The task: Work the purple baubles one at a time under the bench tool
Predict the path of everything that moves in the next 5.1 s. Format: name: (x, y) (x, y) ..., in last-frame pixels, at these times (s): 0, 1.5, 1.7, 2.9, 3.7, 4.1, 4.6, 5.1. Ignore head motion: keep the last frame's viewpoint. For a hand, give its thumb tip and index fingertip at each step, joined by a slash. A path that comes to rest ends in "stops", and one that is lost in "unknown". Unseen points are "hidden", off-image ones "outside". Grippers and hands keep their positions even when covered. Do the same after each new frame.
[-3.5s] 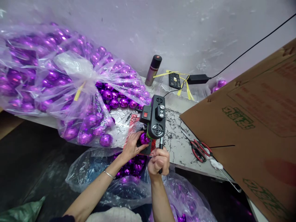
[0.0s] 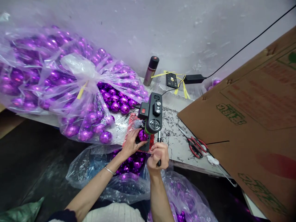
shiny purple bauble: (143, 135) (137, 146) hidden hidden hidden hidden hidden hidden
shiny purple bauble: hidden hidden hidden (143, 136) (144, 136) (144, 135) (140, 142) hidden
black drill press lever: (159, 153) (162, 152) (162, 153) (167, 152) (158, 153) (157, 152) (167, 153) (161, 154)
left hand: (146, 141)/(142, 129) (134, 135)/(135, 123) (125, 114)/(132, 107) (145, 141)/(143, 129) (146, 142)/(143, 129) (146, 141)/(143, 129) (142, 151)/(140, 135) (125, 112)/(119, 109)
right hand: (158, 150)/(150, 155) (163, 147)/(154, 155) (160, 147)/(153, 155) (166, 143)/(157, 152) (158, 153)/(149, 156) (157, 153)/(149, 155) (165, 144)/(156, 152) (159, 147)/(152, 155)

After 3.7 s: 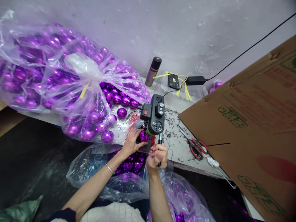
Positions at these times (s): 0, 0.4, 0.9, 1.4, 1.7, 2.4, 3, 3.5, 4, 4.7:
shiny purple bauble: (145, 136) (145, 136) (141, 142) hidden hidden hidden hidden hidden hidden hidden
shiny purple bauble: (122, 113) (122, 113) (122, 113) (124, 112) (125, 111) (138, 134) (143, 135) stops
black drill press lever: (160, 154) (159, 153) (169, 153) (162, 154) (162, 153) (163, 154) (163, 154) (159, 154) (159, 153) (169, 152)
left hand: (147, 142)/(144, 130) (147, 141)/(144, 129) (143, 151)/(141, 135) (126, 112)/(121, 109) (129, 114)/(126, 105) (142, 138)/(138, 129) (147, 141)/(143, 129) stops
right hand: (159, 154)/(151, 157) (158, 154)/(151, 156) (167, 145)/(158, 153) (161, 148)/(153, 156) (161, 148)/(154, 156) (163, 148)/(155, 155) (161, 149)/(154, 155) (159, 154)/(151, 155) (158, 154)/(150, 155) (167, 145)/(158, 151)

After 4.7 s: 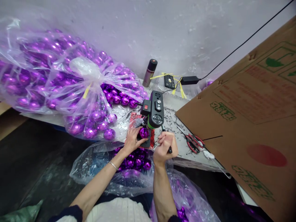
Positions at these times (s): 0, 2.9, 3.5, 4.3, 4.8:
open clear plastic bag: (119, 171) (109, 180) (109, 186) (106, 184) (108, 182)
left hand: (147, 138)/(143, 128) (64, 138)/(60, 148) (61, 135)/(57, 147) (37, 153)/(37, 155) (73, 158)/(84, 152)
right hand: (166, 137)/(157, 144) (162, 157)/(162, 159) unknown

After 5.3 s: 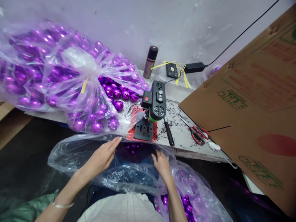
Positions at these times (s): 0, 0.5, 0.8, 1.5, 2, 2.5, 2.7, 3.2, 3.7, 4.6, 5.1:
shiny purple bauble: hidden hidden hidden (125, 128) (135, 127) (144, 127) (145, 128) (146, 126) (146, 127) (143, 134) hidden
black drill press lever: (169, 134) (169, 134) (169, 134) (169, 134) (169, 134) (169, 134) (169, 134) (170, 136) (161, 139) (169, 136) (165, 139)
left hand: (112, 150)/(122, 140) (124, 104)/(122, 99) (127, 106)/(125, 99) (122, 127)/(126, 124) (137, 128)/(135, 126) (147, 133)/(141, 123) (148, 133)/(143, 123) (149, 130)/(144, 122) (149, 131)/(144, 122) (146, 141)/(142, 128) (138, 100)/(137, 95)

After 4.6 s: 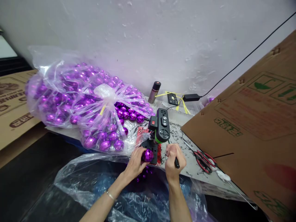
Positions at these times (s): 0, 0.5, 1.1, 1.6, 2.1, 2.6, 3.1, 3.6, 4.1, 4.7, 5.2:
shiny purple bauble: hidden hidden (143, 145) (149, 147) (151, 148) (151, 148) (151, 147) (151, 148) hidden hidden hidden
shiny purple bauble: hidden hidden hidden hidden hidden hidden hidden hidden hidden (137, 136) (149, 146)
black drill press lever: (175, 158) (171, 161) (174, 160) (173, 161) (172, 161) (167, 162) (166, 161) (175, 156) (171, 160) (174, 158) (173, 159)
left hand: (150, 164)/(147, 149) (144, 121)/(143, 117) (143, 145)/(141, 139) (152, 153)/(148, 142) (154, 153)/(150, 142) (154, 153)/(150, 142) (154, 153)/(150, 141) (154, 157)/(151, 144) (127, 124)/(124, 120) (139, 134)/(137, 128) (151, 152)/(149, 141)
right hand: (171, 148)/(165, 155) (169, 151)/(163, 157) (170, 149)/(164, 155) (170, 150)/(164, 156) (169, 152)/(163, 159) (167, 158)/(160, 162) (167, 158)/(160, 162) (172, 148)/(165, 156) stops

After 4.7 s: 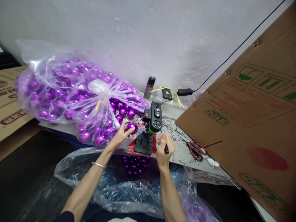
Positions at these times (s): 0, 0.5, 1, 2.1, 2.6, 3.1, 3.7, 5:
shiny purple bauble: (132, 129) (144, 138) (146, 139) (146, 139) (142, 148) hidden hidden hidden
black drill press lever: (166, 145) (164, 147) (163, 148) (159, 149) (166, 144) (162, 149) (165, 148) (165, 146)
left hand: (134, 127)/(132, 122) (146, 144)/(144, 134) (149, 144)/(146, 134) (149, 144)/(145, 134) (145, 157)/(143, 142) (120, 129)/(119, 123) (136, 133)/(137, 130) (126, 123)/(123, 119)
right hand: (164, 136)/(158, 144) (163, 137)/(157, 143) (162, 138)/(156, 144) (159, 146)/(152, 150) (164, 135)/(158, 144) (161, 140)/(155, 148) (163, 137)/(157, 145) unknown

